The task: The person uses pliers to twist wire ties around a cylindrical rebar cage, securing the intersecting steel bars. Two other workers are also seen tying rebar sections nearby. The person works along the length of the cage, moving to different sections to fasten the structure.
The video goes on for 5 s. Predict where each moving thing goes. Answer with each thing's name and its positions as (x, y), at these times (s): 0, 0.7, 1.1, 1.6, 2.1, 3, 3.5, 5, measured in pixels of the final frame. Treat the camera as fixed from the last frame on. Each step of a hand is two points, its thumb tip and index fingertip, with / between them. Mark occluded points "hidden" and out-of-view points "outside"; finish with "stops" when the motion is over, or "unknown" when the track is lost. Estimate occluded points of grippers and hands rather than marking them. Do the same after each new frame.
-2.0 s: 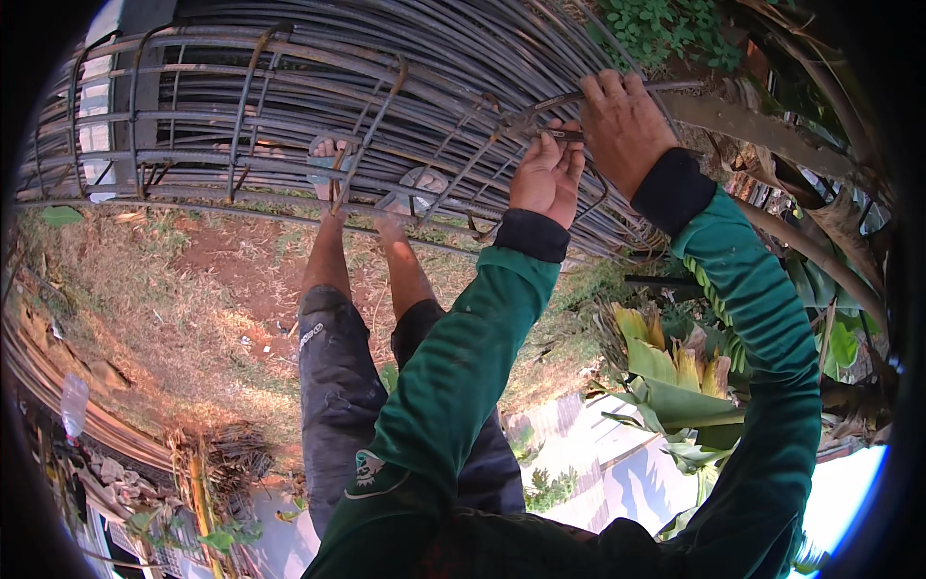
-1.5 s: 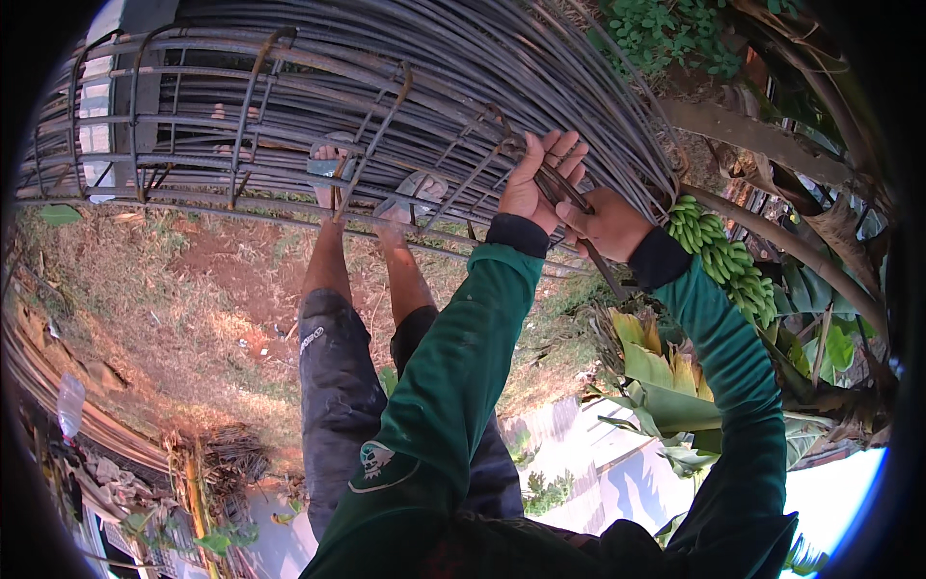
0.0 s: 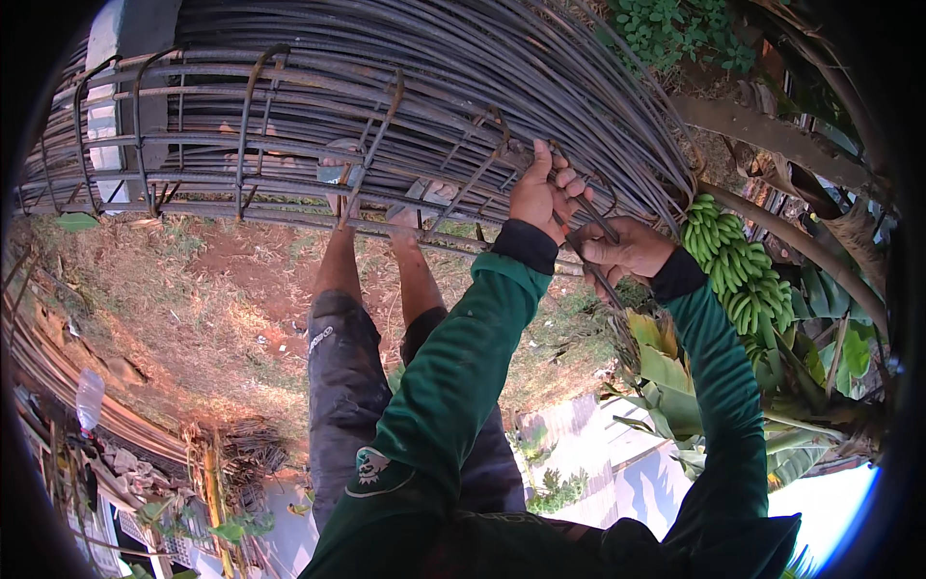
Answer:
long-handled steel pliers: (584, 221) (568, 202) (574, 215) (583, 196) (581, 216) (558, 221) (542, 237) (530, 232)
left hand: (533, 140)/(561, 162) (540, 131)/(547, 165) (546, 153)/(562, 167) (547, 137)/(576, 164) (558, 152)/(578, 172) (535, 155)/(551, 179) (505, 166)/(543, 177) (359, 324)/(362, 313)
right hand: (583, 249)/(576, 253) (592, 228)/(591, 215) (570, 248)/(579, 267) (604, 230)/(623, 206) (587, 238)/(588, 273) (572, 242)/(561, 279) (549, 283)/(533, 283) (404, 308)/(404, 300)

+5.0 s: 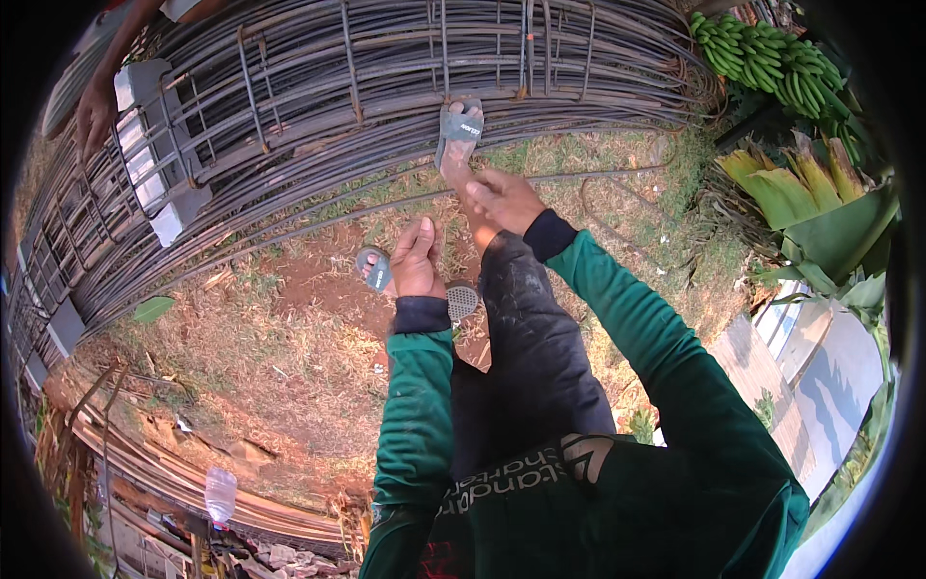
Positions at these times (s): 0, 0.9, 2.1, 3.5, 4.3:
left hand: (426, 224)/(427, 217) (431, 364)/(424, 357) (454, 372)/(429, 388) (434, 371)/(430, 376) (362, 419)/(370, 411)
right hand: (467, 190)/(469, 191) (521, 324)/(521, 325) (506, 303)/(521, 267) (470, 290)/(475, 256) (458, 303)/(472, 304)

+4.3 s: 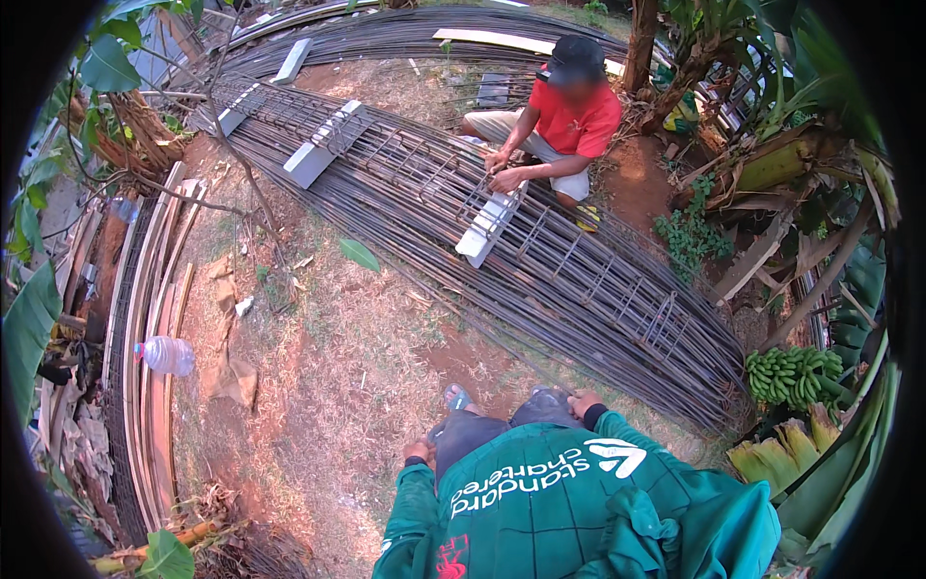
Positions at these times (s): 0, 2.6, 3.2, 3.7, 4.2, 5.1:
long-handled steel pliers: (658, 317) (658, 317) (658, 317) (662, 312) (660, 313) (564, 329)
left hand: (423, 434)/(428, 438) (603, 264)/(617, 166) (489, 445)/(483, 446) (504, 462)/(499, 464) (513, 451)/(510, 454) (434, 407)/(439, 410)
right hand: (567, 398)/(569, 407) (763, 299)/(765, 289) (627, 371)/(639, 374) (642, 336)/(658, 342) (646, 337)/(664, 341) (567, 349)/(568, 354)

